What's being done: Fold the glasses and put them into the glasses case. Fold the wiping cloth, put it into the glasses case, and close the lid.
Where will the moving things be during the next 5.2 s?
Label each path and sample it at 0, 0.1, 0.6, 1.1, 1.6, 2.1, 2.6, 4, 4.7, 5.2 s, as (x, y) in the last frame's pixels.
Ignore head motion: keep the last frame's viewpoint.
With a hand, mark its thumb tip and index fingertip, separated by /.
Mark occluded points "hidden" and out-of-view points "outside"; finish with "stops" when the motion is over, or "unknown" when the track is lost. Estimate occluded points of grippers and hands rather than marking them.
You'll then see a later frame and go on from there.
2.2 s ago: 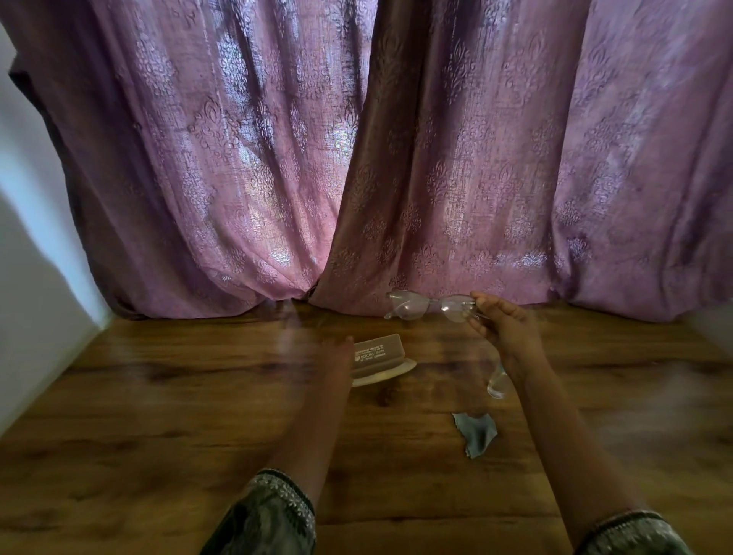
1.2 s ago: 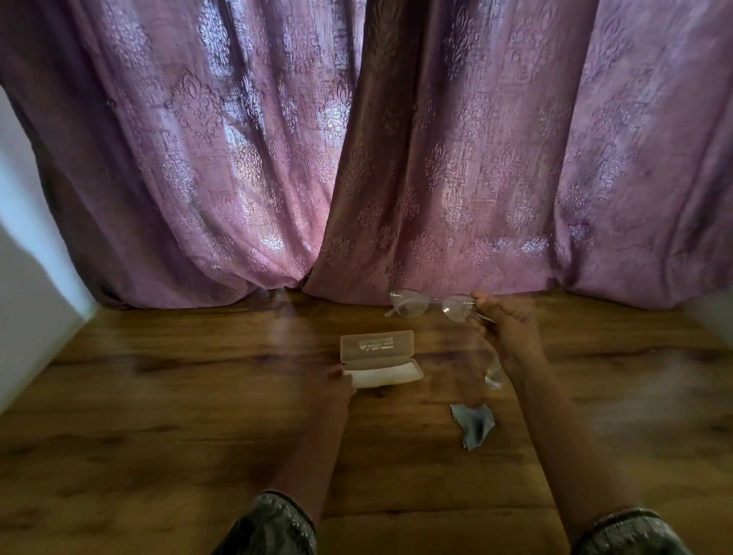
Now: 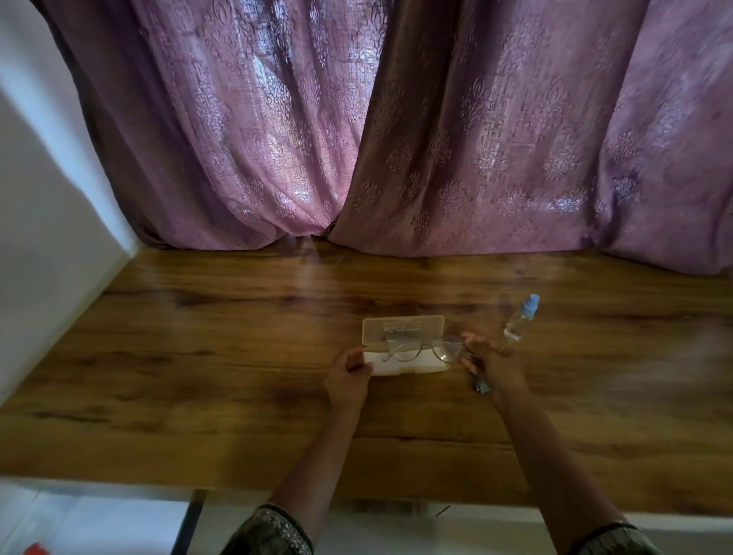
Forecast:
thin-framed eyeglasses: (425, 348) (422, 353) (410, 357) (406, 361) (406, 361) (406, 360) (421, 350) stops
translucent plastic glasses case: (404, 346) (404, 346) (404, 348) (405, 348) (406, 347) (406, 346) (407, 346) (422, 340) stops
grey-green wiping cloth: (481, 385) (481, 385) (481, 385) (481, 385) (481, 385) (481, 385) (481, 385) (481, 385) (525, 372) (546, 383)
left hand: (371, 366)/(362, 350) (371, 367)/(361, 350) (369, 370)/(365, 353) (371, 370)/(365, 352) (370, 368)/(365, 350) (373, 365)/(367, 349) (373, 364)/(365, 347) (386, 317)/(391, 313) (413, 313)/(421, 309) (415, 315)/(423, 312)
right hand: (467, 342)/(461, 338) (464, 344)/(458, 340) (451, 343)/(451, 344) (447, 355)/(444, 348) (448, 360)/(451, 353) (448, 363)/(449, 349) (449, 362)/(452, 345) (500, 342)/(498, 341) (509, 360)/(512, 359) (502, 347)/(501, 349)

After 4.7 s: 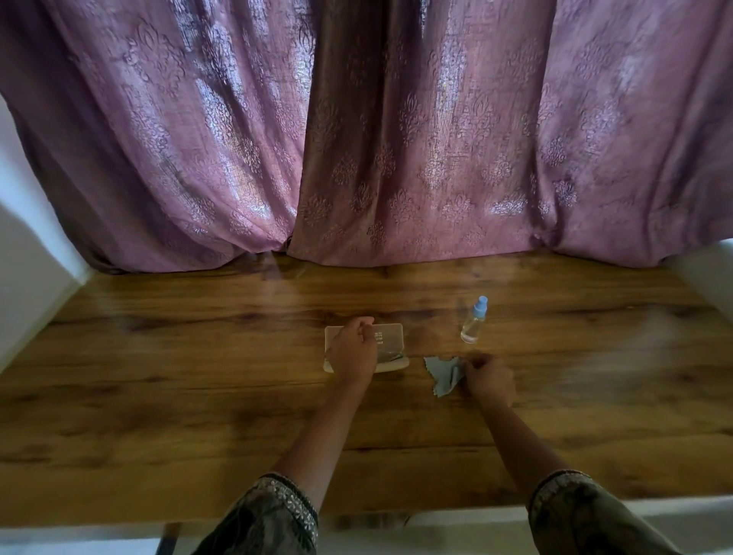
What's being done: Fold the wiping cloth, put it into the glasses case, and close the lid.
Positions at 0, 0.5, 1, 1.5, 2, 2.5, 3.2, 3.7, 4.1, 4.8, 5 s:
grey-green wiping cloth: (443, 374) (448, 375) (437, 313) (443, 295) (469, 273) (470, 285) (481, 263) (465, 256) (457, 266) (445, 262) (444, 262)
left hand: (364, 322)/(374, 318) (367, 324)/(376, 321) (390, 277)/(395, 278) (404, 233)/(427, 243) (407, 231)/(426, 236) (426, 246)/(435, 251) (406, 241)/(435, 231) (406, 227)/(420, 219) (407, 232)/(421, 226) (425, 238)/(427, 235) (424, 237)/(426, 236)
right hand: (464, 361)/(469, 361) (456, 349)/(456, 352) (431, 273)/(427, 268) (434, 227)/(429, 229) (455, 209)/(449, 214) (451, 231)/(456, 223) (463, 239)/(458, 200) (462, 230)/(453, 218) (459, 236)/(441, 229) (456, 232)/(440, 231) (438, 236)/(423, 251)

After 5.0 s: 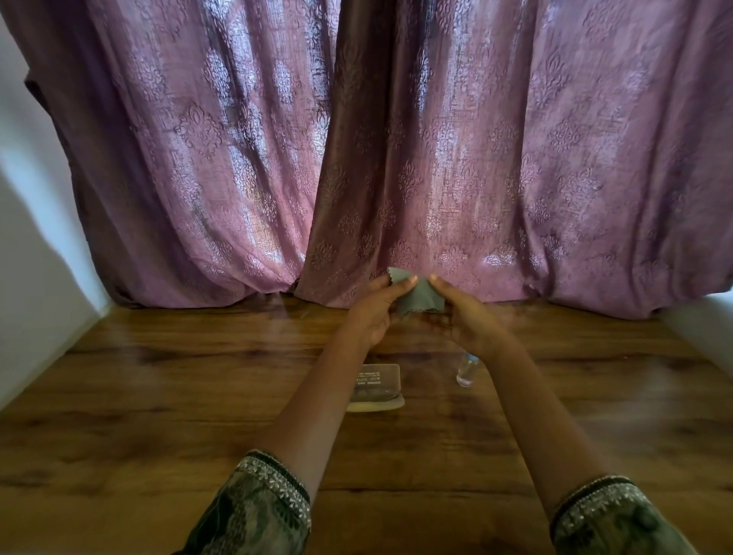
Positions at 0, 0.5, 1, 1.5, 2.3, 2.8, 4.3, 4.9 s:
grey-green wiping cloth: (417, 293) (419, 298) (421, 299) (428, 294) (424, 297) (417, 290) (399, 360) (357, 393)
left hand: (416, 280)/(417, 279) (410, 289)/(412, 286) (412, 288)/(416, 287) (409, 289)/(418, 277) (416, 291)/(414, 285) (397, 286)/(396, 283) (332, 420)/(325, 390) (333, 421)/(328, 387)
right hand: (428, 279)/(415, 293) (430, 284)/(428, 291) (432, 291)/(431, 294) (444, 294)/(442, 288) (428, 294)/(427, 296) (428, 283)/(429, 284) (406, 353)/(408, 354) (367, 395)/(371, 392)

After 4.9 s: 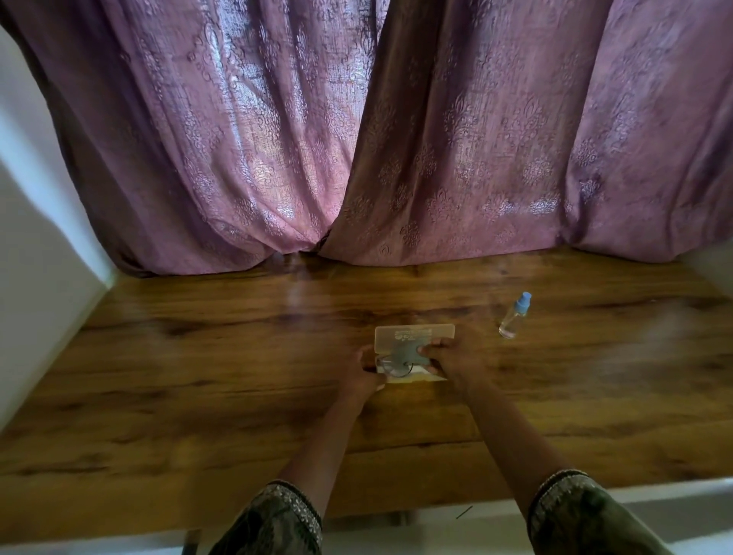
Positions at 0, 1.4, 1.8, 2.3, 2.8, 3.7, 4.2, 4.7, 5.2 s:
translucent plastic glasses case: (415, 352) (421, 354) (424, 354) (429, 362) (430, 363) (432, 350) (414, 310) (407, 301) (402, 302)
grey-green wiping cloth: (410, 352) (428, 365) (430, 363) hidden hidden hidden hidden hidden hidden
left hand: (388, 382)/(375, 349) (384, 372)/(381, 343) (386, 370)/(384, 342) (387, 356)/(395, 347) (399, 362)/(389, 347) (397, 352)/(388, 346) (381, 316)/(373, 312) (381, 305)/(372, 303) (376, 304)/(364, 302)
right hand: (420, 354)/(425, 351) (461, 366)/(456, 354) (469, 373)/(462, 337) (471, 347)/(462, 350) (467, 360)/(462, 361) (467, 350)/(470, 347) (446, 312)/(446, 310) (431, 306)/(434, 301) (426, 307)/(430, 300)

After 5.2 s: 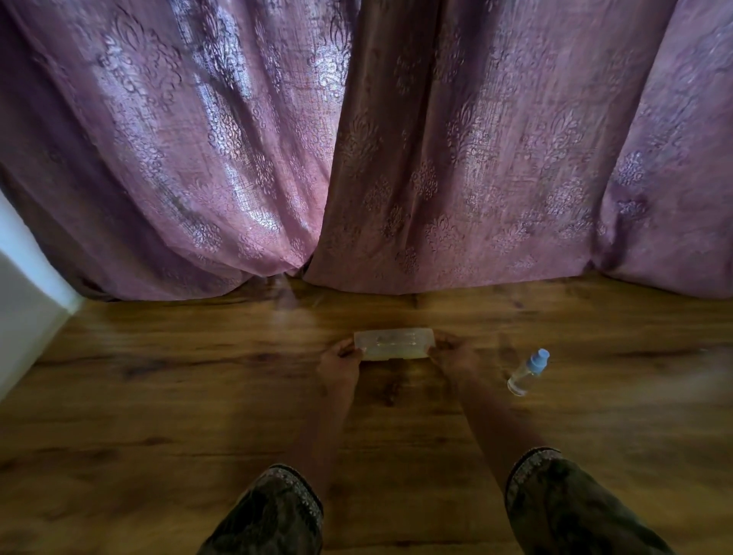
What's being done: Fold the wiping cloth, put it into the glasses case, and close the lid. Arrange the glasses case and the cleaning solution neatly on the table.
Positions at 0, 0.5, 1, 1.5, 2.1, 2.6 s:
small spray bottle with blue cap: (527, 373) (527, 373) (527, 373) (527, 373) (529, 371) (504, 348)
left hand: (361, 348)/(350, 342) (357, 346)/(349, 340) (386, 351)/(389, 344) (467, 372)/(475, 366) (518, 384)/(514, 364) (499, 362)/(491, 340)
right hand: (422, 349)/(429, 339) (432, 348)/(438, 340) (471, 377)/(470, 369) (549, 413)/(552, 405) (536, 392)/(540, 366) (506, 365)/(506, 342)

